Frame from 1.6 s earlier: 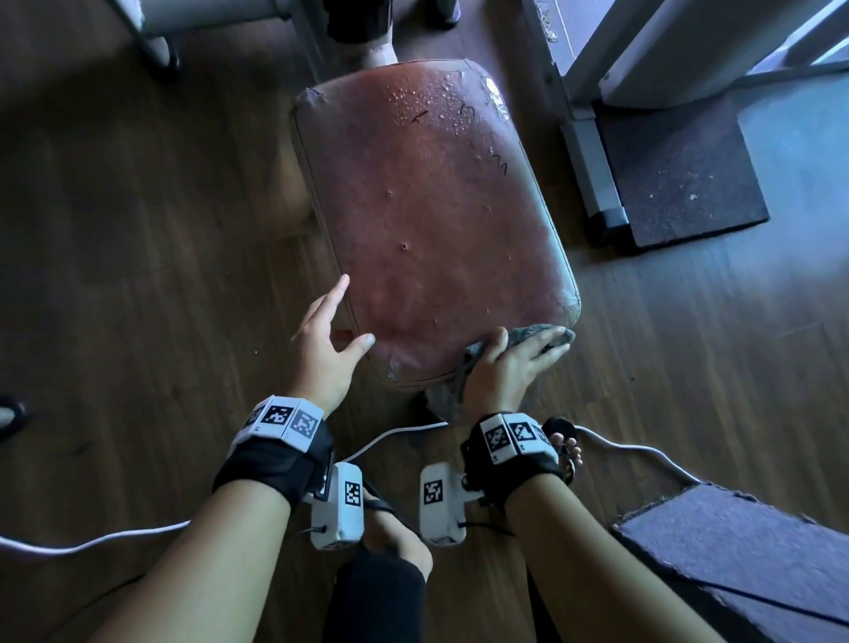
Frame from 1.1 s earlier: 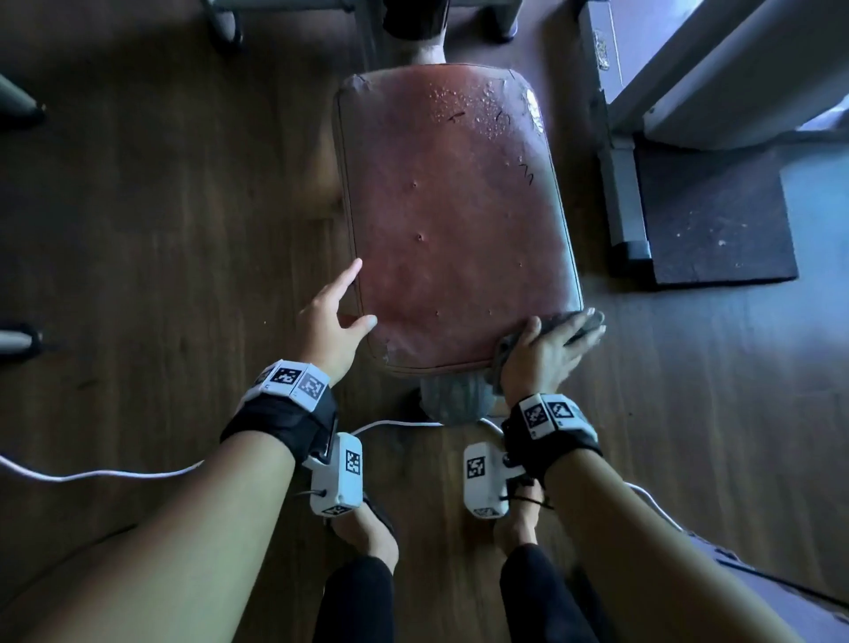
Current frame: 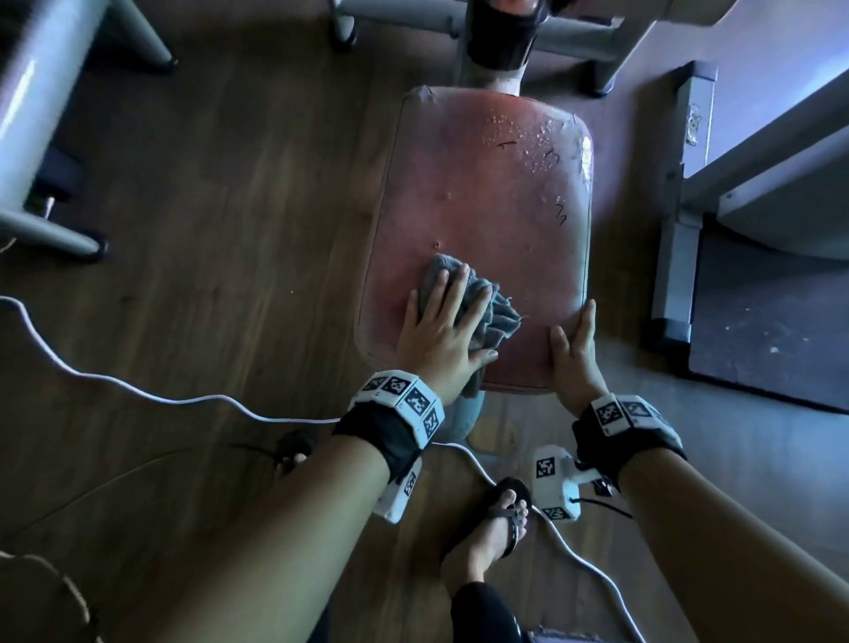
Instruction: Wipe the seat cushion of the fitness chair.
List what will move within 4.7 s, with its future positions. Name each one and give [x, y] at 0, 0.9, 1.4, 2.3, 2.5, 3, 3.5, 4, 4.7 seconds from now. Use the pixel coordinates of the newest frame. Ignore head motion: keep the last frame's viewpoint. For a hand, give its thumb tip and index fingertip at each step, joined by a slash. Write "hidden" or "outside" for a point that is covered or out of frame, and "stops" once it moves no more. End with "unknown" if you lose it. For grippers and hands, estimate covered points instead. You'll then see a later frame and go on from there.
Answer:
gray cleaning cloth: [470, 302] [410, 373] [412, 372] [383, 362] [368, 337] [377, 303] [376, 300] [381, 294] [388, 234]
left hand: [493, 354]/[485, 287] [435, 363]/[360, 368] [439, 361]/[357, 367] [412, 360]/[347, 354] [386, 342]/[351, 319] [378, 298]/[360, 265] [377, 304]/[363, 266] [383, 297]/[367, 258] [389, 232]/[372, 200]
right hand: [554, 328]/[590, 303] [552, 330]/[589, 301] [551, 330]/[587, 301] [554, 329]/[591, 301] [552, 331]/[590, 305] [514, 272]/[596, 267] stops

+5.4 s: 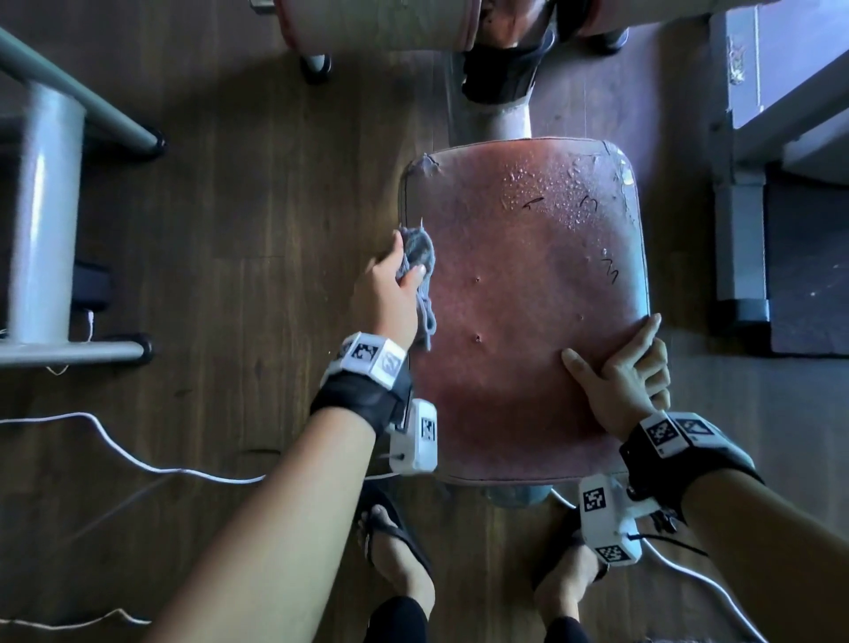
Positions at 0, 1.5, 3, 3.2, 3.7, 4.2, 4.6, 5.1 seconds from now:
gray cleaning cloth: [419, 270] [422, 214] [514, 216] [508, 239] [510, 158] [442, 169] [453, 171] [458, 168]
left hand: [420, 269]/[397, 238] [421, 213]/[400, 175] [533, 253]/[545, 204] [528, 274]/[535, 222] [523, 165]/[525, 128] [454, 159]/[465, 143] [466, 161]/[484, 138] [476, 156]/[492, 140]

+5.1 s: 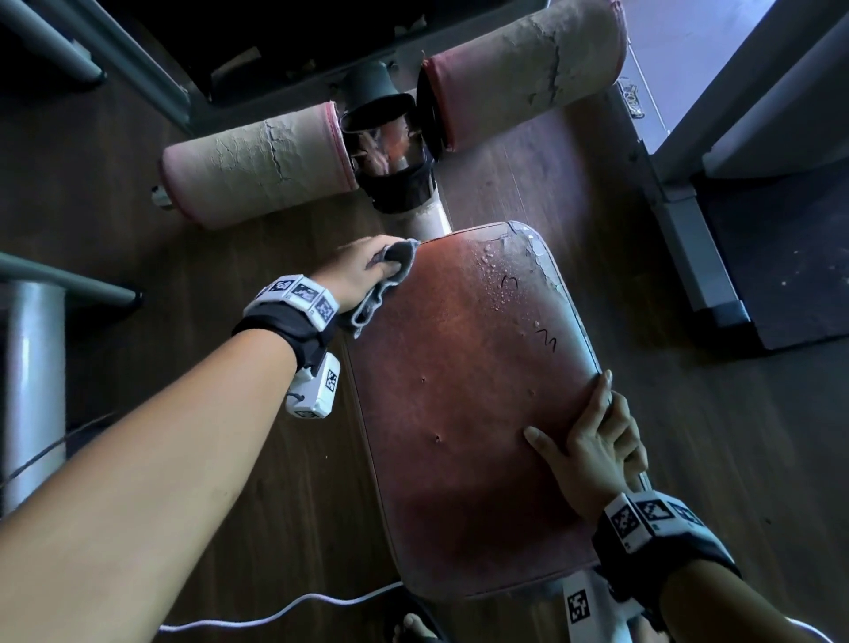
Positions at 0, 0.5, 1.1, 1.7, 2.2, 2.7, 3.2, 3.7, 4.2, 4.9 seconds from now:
gray cleaning cloth: [385, 276] [401, 268] [424, 260] [467, 248] [457, 248] [466, 255] [466, 395] [474, 429] [508, 416] [566, 408]
left hand: [396, 264]/[408, 245] [408, 259]/[421, 239] [439, 248]/[449, 230] [484, 239]/[492, 219] [468, 237]/[477, 220] [464, 247]/[465, 211] [497, 414]/[468, 363] [422, 430]/[378, 403] [432, 433]/[375, 399] [436, 436]/[375, 400]
right hand: [525, 425]/[615, 376] [527, 423]/[614, 375] [525, 421]/[617, 375] [526, 420]/[619, 376] [524, 421]/[617, 375] [526, 422]/[616, 374] [539, 421]/[612, 371] [535, 417]/[552, 359] [490, 440]/[463, 395] [547, 434]/[531, 372]

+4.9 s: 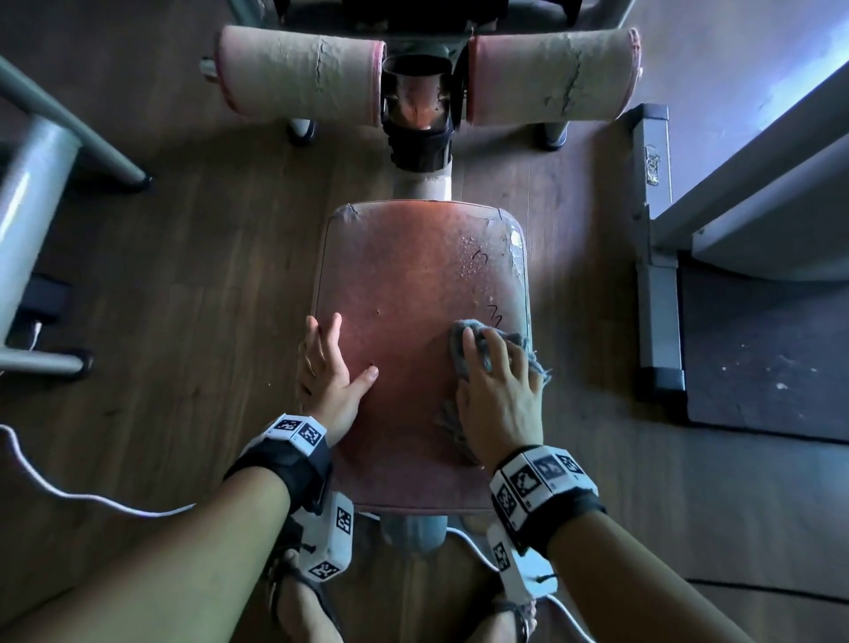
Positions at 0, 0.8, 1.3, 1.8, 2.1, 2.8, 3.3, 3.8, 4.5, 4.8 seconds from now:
gray cleaning cloth: [488, 371] [502, 373] [504, 365] [498, 360] [498, 356] [485, 315] [490, 317] [480, 310] [466, 327] [459, 289]
right hand: [465, 388]/[471, 333] [494, 381]/[503, 325] [496, 369]/[503, 313] [499, 357]/[496, 307] [501, 348]/[494, 302] [490, 304]/[488, 263] [495, 305]/[488, 265] [484, 299]/[477, 259] [441, 373]/[423, 330] [443, 328]/[420, 297]

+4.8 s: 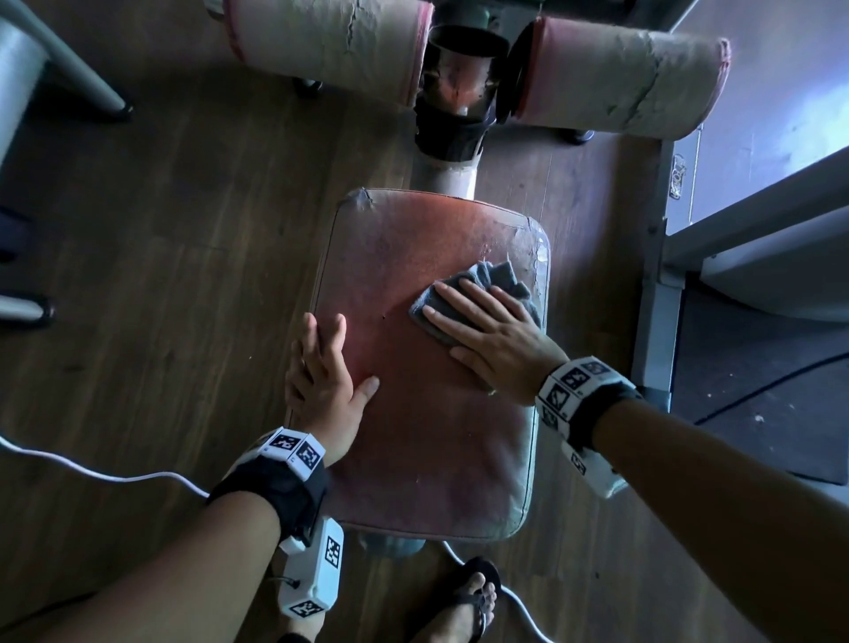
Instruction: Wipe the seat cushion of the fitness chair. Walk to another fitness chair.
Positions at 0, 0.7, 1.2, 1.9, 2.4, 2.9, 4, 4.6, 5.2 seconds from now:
gray cleaning cloth: [478, 305] [522, 242] [484, 363] [478, 448] [458, 487] hidden hidden hidden hidden
left hand: [373, 377]/[334, 316] [375, 373]/[335, 316] [376, 375]/[335, 315] [333, 427]/[338, 373] [318, 481]/[330, 440] unknown
right hand: [454, 346]/[433, 307] [477, 240]/[500, 194] [433, 376]/[455, 322] [442, 522]/[456, 412] [458, 499]/[459, 470] unknown

